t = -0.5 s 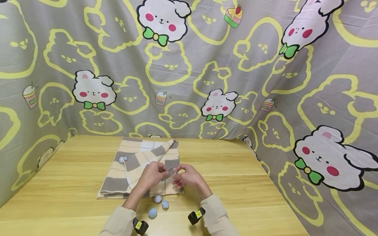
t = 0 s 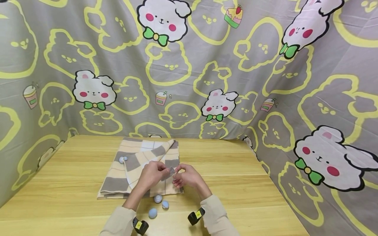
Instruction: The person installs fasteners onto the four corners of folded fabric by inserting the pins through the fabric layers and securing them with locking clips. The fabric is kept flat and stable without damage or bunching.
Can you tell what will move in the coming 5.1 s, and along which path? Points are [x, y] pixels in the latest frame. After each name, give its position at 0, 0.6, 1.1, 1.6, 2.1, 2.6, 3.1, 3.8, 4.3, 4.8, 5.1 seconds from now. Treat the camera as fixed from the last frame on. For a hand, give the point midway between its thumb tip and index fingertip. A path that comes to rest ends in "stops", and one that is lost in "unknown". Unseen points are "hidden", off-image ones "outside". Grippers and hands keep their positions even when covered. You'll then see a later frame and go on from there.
round blue fastener cap: [158, 199] [158, 199] [158, 199] [158, 199] [158, 199] [158, 199] [158, 199] [158, 199] [158, 199] [161, 192] [163, 177]
left hand: [168, 173] [168, 170] [170, 175] [170, 176] [170, 178] [170, 177] [168, 175] [157, 197] [157, 200] [159, 193] [162, 180]

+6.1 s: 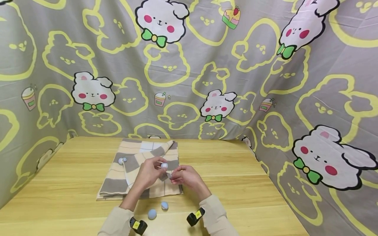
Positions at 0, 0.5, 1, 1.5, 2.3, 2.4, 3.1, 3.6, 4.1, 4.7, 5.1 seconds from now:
round blue fastener cap: [164, 166] [166, 167] [168, 168] [169, 168] [171, 170] stops
left hand: [166, 167] [165, 166] [168, 167] [169, 168] [171, 169] [171, 170] [172, 170] [171, 170] [170, 171] [170, 179] [168, 176]

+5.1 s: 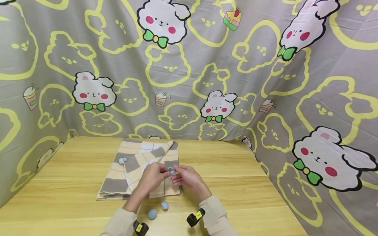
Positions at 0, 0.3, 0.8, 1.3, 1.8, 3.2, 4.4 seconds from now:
round blue fastener cap: [172, 172] [168, 166] [142, 153] [129, 160] stops
left hand: [169, 176] [165, 171] [139, 157] [124, 166] [123, 163] [170, 180] [168, 174]
right hand: [172, 170] [176, 167] [177, 167] [175, 171] [178, 175] [173, 176] [196, 179]

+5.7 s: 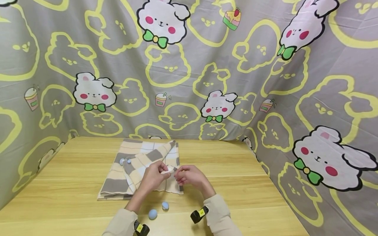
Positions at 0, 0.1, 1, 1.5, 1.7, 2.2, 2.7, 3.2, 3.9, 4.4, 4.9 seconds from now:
left hand: [168, 174] [168, 174] [169, 174] [169, 173] [169, 173] [168, 175] [169, 177] [170, 175] [171, 176] [170, 176] [169, 198]

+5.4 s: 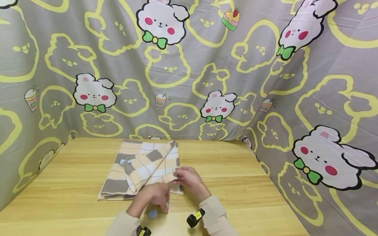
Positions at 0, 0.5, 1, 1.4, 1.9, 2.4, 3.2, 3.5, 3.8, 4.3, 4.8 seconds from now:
round blue fastener cap: [167, 205] [170, 196] [169, 176] [167, 167] [168, 167] [168, 168] [170, 169] [171, 170] [171, 170] stops
left hand: [165, 209] [169, 201] [169, 179] [167, 167] [168, 167] [168, 167] [171, 170] stops

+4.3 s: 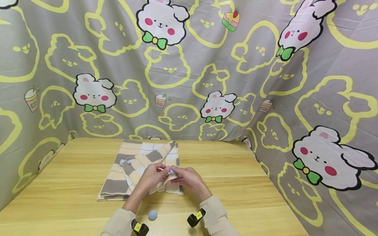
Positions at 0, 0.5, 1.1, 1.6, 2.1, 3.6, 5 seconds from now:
round blue fastener cap: [172, 172] [172, 173] [171, 169] [169, 170] [140, 154] hidden hidden
left hand: [169, 170] [170, 173] [169, 178] [165, 175] [136, 160] [126, 167] [171, 190]

